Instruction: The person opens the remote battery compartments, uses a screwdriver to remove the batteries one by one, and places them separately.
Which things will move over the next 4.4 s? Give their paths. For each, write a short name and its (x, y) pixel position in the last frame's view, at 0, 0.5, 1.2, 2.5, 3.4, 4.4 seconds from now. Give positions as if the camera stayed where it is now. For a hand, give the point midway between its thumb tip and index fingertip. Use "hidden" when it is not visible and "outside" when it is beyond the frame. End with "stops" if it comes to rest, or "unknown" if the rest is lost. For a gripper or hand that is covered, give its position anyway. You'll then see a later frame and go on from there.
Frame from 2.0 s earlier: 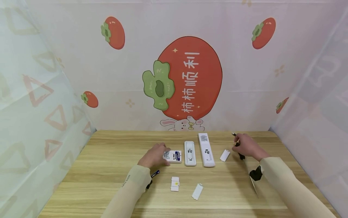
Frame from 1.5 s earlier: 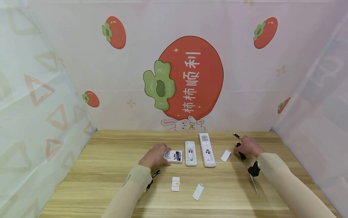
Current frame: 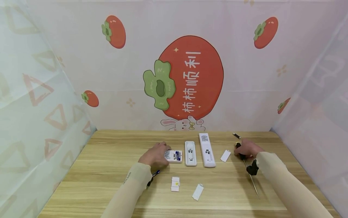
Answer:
black and yellow screwdriver: (246, 164) (246, 165) (246, 165) (239, 157) (234, 156) (226, 136)
right hand: (237, 154) (237, 153) (238, 155) (228, 142) (224, 140) (225, 122)

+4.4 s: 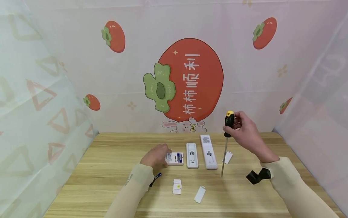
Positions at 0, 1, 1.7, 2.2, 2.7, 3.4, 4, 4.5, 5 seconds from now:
black and yellow screwdriver: (227, 138) (223, 129) (223, 127) (223, 127) (221, 127) (221, 127) (221, 128) (222, 128) (222, 132)
right hand: (226, 123) (225, 116) (228, 116) (229, 116) (228, 118) stops

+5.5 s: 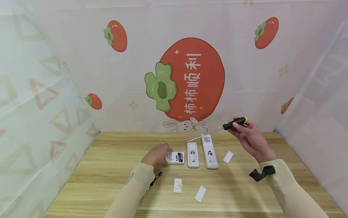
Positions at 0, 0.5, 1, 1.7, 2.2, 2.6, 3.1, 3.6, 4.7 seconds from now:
black and yellow screwdriver: (221, 129) (220, 130) (221, 131) (222, 131) (223, 131) (224, 131) (224, 132) (225, 133) (213, 140)
right hand: (232, 122) (233, 123) (232, 123) (233, 122) (233, 121) (233, 122) (233, 123) (231, 125) (215, 136)

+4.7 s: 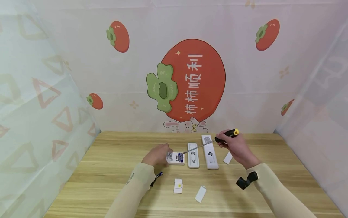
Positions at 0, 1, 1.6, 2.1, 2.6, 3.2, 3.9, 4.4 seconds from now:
black and yellow screwdriver: (213, 141) (206, 147) (200, 145) (196, 142) (193, 138) (190, 140) (188, 141) (187, 141)
right hand: (215, 137) (206, 143) (199, 141) (194, 138) (189, 131) (185, 138) (185, 137) (182, 136)

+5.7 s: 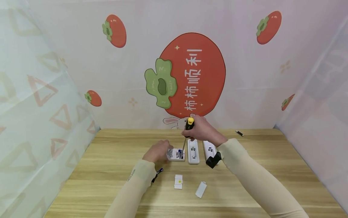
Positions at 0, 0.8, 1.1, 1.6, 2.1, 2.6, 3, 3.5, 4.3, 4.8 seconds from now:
black and yellow screwdriver: (186, 137) (186, 138) (185, 138) (182, 138) (183, 143) (185, 146) (188, 141) (187, 139) (188, 136) (186, 134)
right hand: (182, 131) (181, 135) (180, 137) (177, 139) (177, 146) (179, 150) (183, 144) (184, 139) (183, 135) (182, 131)

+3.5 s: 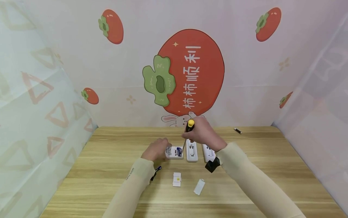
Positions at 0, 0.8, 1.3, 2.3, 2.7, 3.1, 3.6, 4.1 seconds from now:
right hand: (182, 137) (181, 133) (180, 129) (173, 138) (176, 142) (176, 143) (176, 144) (177, 147)

